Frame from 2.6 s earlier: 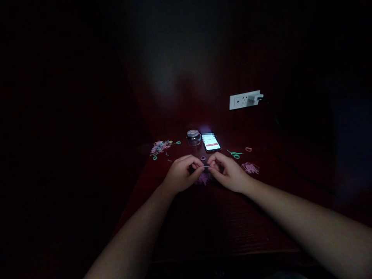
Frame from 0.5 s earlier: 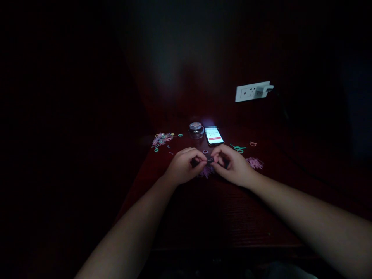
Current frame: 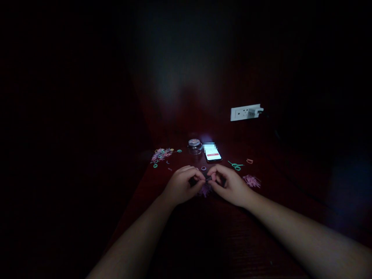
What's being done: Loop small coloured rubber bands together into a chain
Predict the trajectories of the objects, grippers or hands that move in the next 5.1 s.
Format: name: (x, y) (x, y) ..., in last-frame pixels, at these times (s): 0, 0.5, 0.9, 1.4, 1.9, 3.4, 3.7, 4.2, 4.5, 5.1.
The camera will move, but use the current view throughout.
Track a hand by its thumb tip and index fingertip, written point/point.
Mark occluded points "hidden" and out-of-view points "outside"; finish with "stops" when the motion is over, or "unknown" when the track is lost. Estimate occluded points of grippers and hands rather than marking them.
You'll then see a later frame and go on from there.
small purple rubber band: (207, 181) (206, 181) (206, 181) (206, 180) (207, 179) (204, 181) (195, 179) (197, 184) (198, 184) hidden
left hand: (203, 181)/(204, 182) (202, 181)/(202, 181) (203, 181)/(203, 182) (202, 181)/(203, 182) (201, 181)/(202, 182) (197, 179)/(197, 180) (193, 177)/(192, 179) (195, 185)/(196, 186) stops
right hand: (210, 182)/(209, 179) (210, 179)/(211, 183) (210, 181)/(209, 183) (210, 178)/(210, 182) (214, 176)/(215, 181) (214, 183)/(215, 186) (214, 185)/(215, 188) (213, 181)/(212, 182) stops

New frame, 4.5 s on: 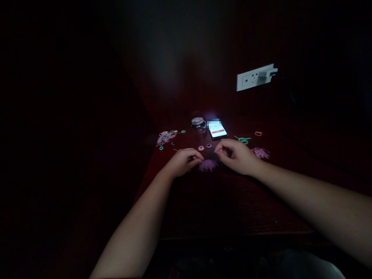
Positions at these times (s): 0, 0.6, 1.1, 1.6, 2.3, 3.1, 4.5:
small pinkish-purple rubber band: (176, 150) hidden hidden (174, 151) (179, 155) (186, 151) (210, 154)
left hand: (201, 161)/(203, 161) (201, 161)/(204, 160) (186, 152)/(188, 148) (175, 154)/(176, 148) (177, 154)/(179, 152) (184, 151)/(185, 153) (209, 158)/(210, 155)

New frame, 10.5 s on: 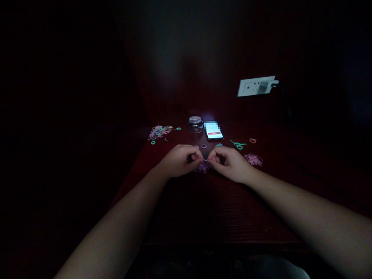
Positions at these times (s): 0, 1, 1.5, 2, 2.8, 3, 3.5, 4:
small pinkish-purple rubber band: (205, 160) (206, 161) (205, 161) (205, 162) (200, 158) (197, 161) hidden hidden
left hand: (201, 161)/(203, 163) (202, 162)/(203, 163) (202, 162)/(202, 163) (202, 161)/(202, 162) (196, 156)/(196, 157) (195, 160)/(196, 161) (188, 149)/(191, 149) (166, 146)/(165, 137)
right hand: (209, 162)/(210, 164) (208, 161)/(210, 164) (209, 161)/(211, 164) (206, 163)/(209, 165) (209, 160)/(212, 164) (210, 156)/(213, 159) stops

